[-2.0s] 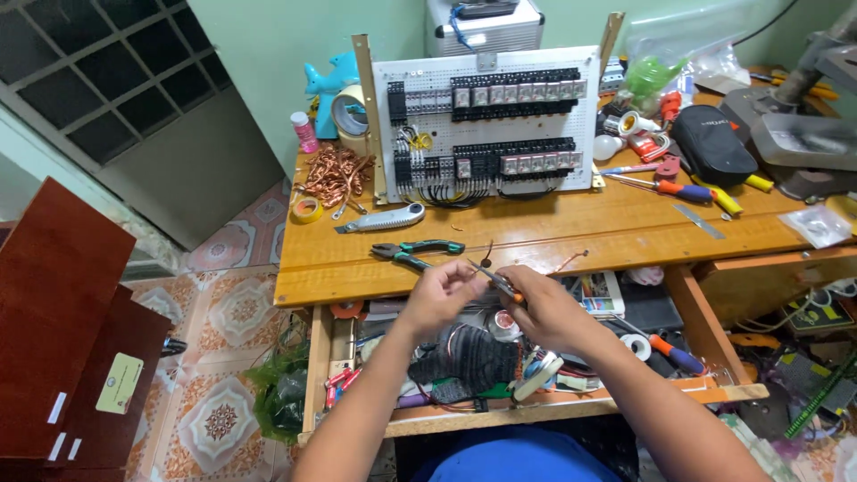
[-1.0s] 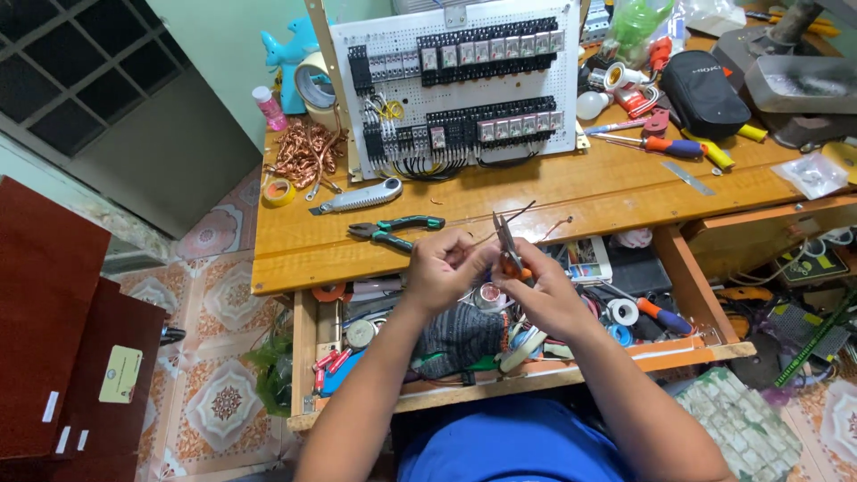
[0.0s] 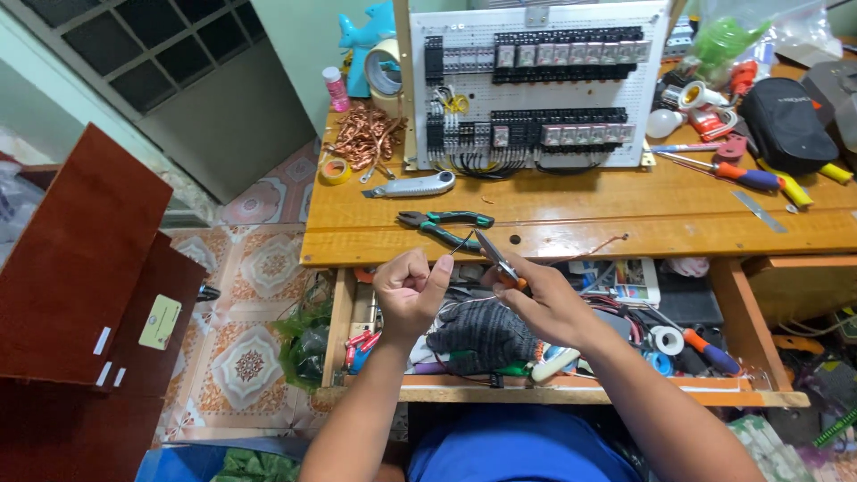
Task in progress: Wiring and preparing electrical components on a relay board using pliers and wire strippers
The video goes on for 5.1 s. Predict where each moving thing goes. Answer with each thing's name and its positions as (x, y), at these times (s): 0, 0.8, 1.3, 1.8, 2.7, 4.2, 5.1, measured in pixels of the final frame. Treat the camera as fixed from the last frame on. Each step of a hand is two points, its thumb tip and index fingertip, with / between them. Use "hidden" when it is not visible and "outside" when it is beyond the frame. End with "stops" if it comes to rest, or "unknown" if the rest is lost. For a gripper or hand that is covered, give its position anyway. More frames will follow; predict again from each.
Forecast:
orange-handled snips: (505, 268) (491, 268) (487, 275) (486, 279) (620, 196) (641, 188) (641, 188)
white utility knife: (412, 186) (412, 186) (412, 186) (412, 186) (412, 186) (492, 149) (540, 227)
thin copper wire with black insulation: (457, 248) (430, 262) (436, 251) (463, 266) (455, 237) (518, 235) (532, 224)
left hand: (452, 256)/(420, 296) (421, 275)/(391, 313) (430, 275)/(442, 274) (458, 283)/(459, 274) (444, 243)/(449, 226) (490, 241)/(494, 243) (520, 229)/(526, 234)
right hand: (499, 287)/(485, 279) (494, 284)/(475, 270) (487, 292)/(473, 269) (486, 294)/(469, 266) (614, 223)/(622, 188) (509, 167)/(481, 127) (551, 231)/(548, 237)

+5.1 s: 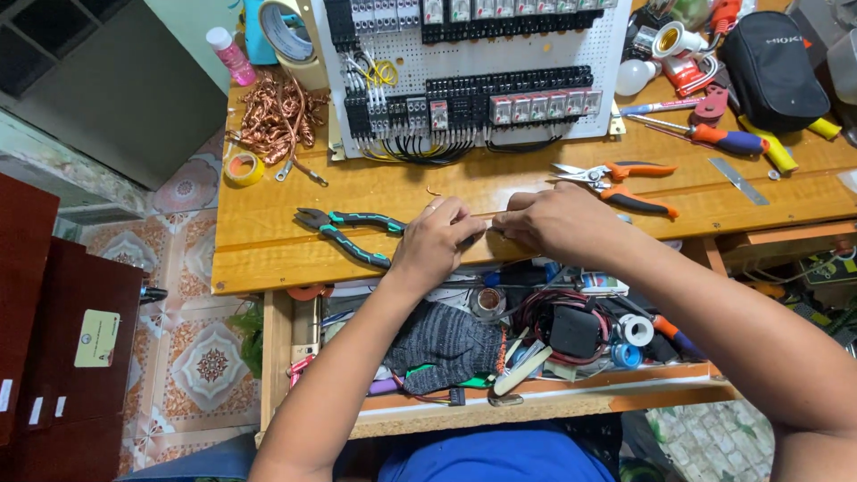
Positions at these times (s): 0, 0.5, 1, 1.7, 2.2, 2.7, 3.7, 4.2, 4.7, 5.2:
right hand: (510, 230)/(508, 235) (512, 227)/(505, 231) (512, 226)/(506, 230) (515, 227)/(508, 231) (516, 230)/(507, 233) (515, 230)/(508, 233) (521, 229)/(503, 226) (528, 236)/(506, 227) stops

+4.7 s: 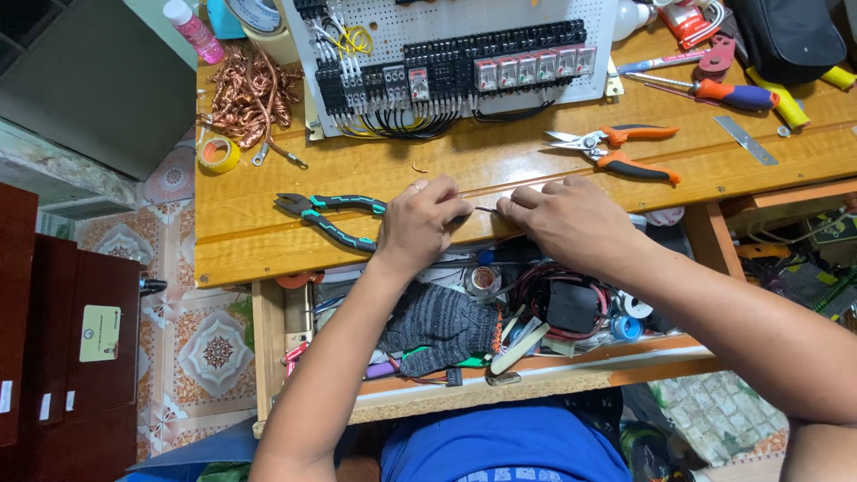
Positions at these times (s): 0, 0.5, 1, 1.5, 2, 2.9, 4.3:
white utility knife: hidden hidden (491, 182) (580, 295) stops
thin copper wire with black insulation: (485, 209) (485, 208) (479, 191) (448, 180) (459, 204) (455, 210) (454, 223)
left hand: (457, 207)/(465, 217) (463, 212)/(471, 212) (461, 196)/(465, 185) (433, 189)/(441, 181) (456, 211)/(455, 204) (447, 222)/(458, 213) (449, 217)/(452, 213)
right hand: (530, 221)/(507, 209) (523, 219)/(508, 209) (499, 172)/(493, 161) (465, 173)/(460, 165) (458, 189)/(472, 158) (465, 221)/(453, 219) (466, 228)/(459, 224)

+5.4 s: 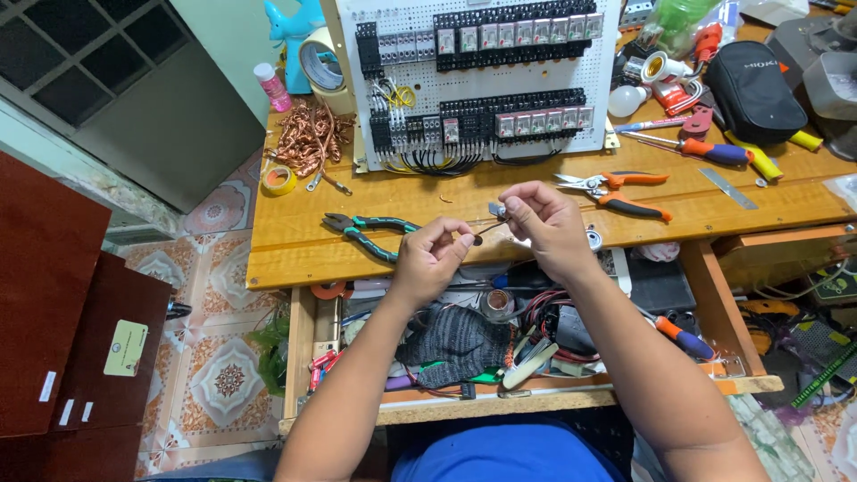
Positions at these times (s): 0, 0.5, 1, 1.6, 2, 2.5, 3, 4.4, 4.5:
orange-handled snips: (609, 189) (609, 189) (600, 189) (553, 194) (442, 207) (424, 221) (422, 218) (416, 219) (410, 214)
thin copper wire with black insulation: (487, 229) (482, 234) (446, 219) (413, 205) (369, 188) (399, 197) (401, 201) stops
left hand: (469, 241)/(471, 237) (477, 239)/(476, 237) (449, 226)/(457, 213) (418, 204)/(419, 205) (370, 197)/(385, 197) (398, 204)/(396, 211) (398, 206)/(403, 211) (431, 216)/(392, 235) (433, 226)/(394, 229)
right hand: (510, 202)/(504, 194) (496, 215)/(490, 205) (597, 220)/(622, 193) (546, 227)/(564, 177) (450, 239)/(425, 187) (452, 247)/(408, 195) (450, 238)/(413, 189) (432, 266)/(406, 203) (429, 255)/(403, 204)

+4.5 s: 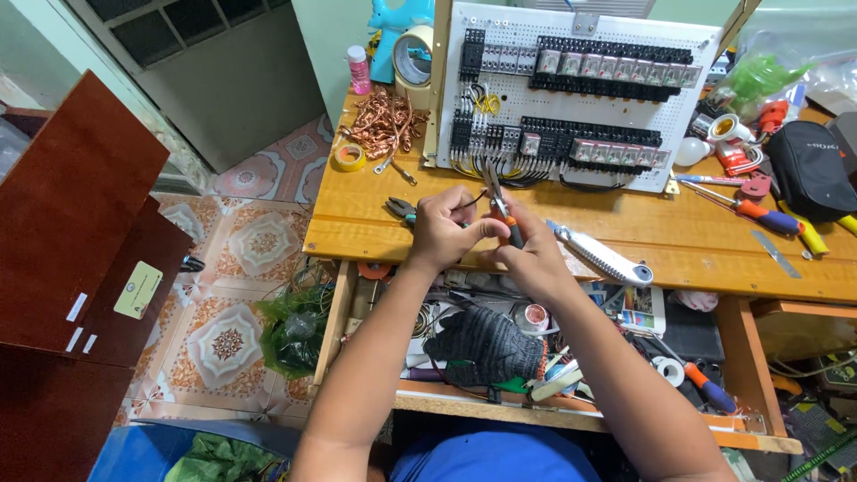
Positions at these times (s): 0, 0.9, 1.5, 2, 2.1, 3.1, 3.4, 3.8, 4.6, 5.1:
orange-handled snips: (499, 208) (293, 215) (294, 176) (294, 154) (305, 152) (538, 209) (531, 209) stops
thin copper wire with black insulation: (477, 198) (276, 211) (284, 210) (293, 221) (298, 224) (280, 231) (299, 225) (366, 237) (375, 247) (397, 243)
left hand: (508, 225)/(468, 221) (313, 216)/(285, 237) (297, 199)/(287, 225) (247, 209)/(255, 201) (249, 211)/(255, 205) (225, 218)/(227, 203) (257, 212)/(269, 214) (365, 220)/(356, 222) (363, 219)/(364, 228) (391, 225)/(389, 237)
right hand: (495, 253)/(482, 200) (302, 246)/(280, 206) (316, 205)/(296, 163) (336, 184)/(307, 148) (337, 190)/(315, 146) (545, 225)/(542, 200) (422, 238)/(416, 216) (363, 249)/(360, 251) (378, 250)/(376, 269) (396, 243)/(392, 260)

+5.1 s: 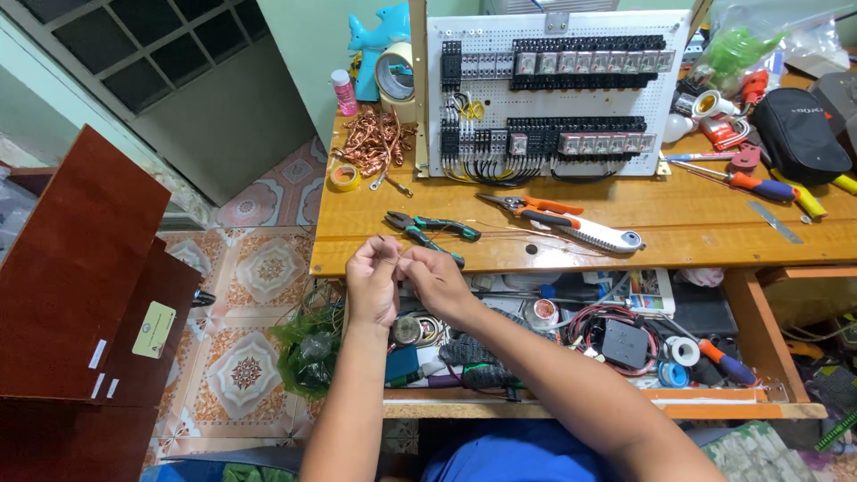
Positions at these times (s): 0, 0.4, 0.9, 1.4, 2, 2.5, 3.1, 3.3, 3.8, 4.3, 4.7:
thin copper wire with black insulation: (400, 257) (387, 267) (384, 277) (446, 242) (390, 269) (461, 222) (415, 260) (412, 259) (415, 257) (420, 253) (432, 247)
left hand: (393, 240)/(392, 252) (364, 240)/(369, 245) (357, 239)/(351, 242) (373, 238)/(380, 241) (360, 240)/(370, 246) (413, 264)/(412, 241) (414, 256)/(404, 263) (407, 253)/(398, 262) (405, 251)/(398, 261) (401, 249)/(394, 257) (412, 255)/(411, 242)
right hand: (399, 257)/(398, 274) (393, 274)/(390, 286) (392, 278)/(390, 291) (395, 275)/(401, 304) (393, 263)/(397, 289) (429, 235)/(436, 262) (425, 238)/(435, 266) (421, 241)/(428, 269) (437, 234)/(442, 268) (452, 227)/(454, 262) (470, 216)/(476, 245)

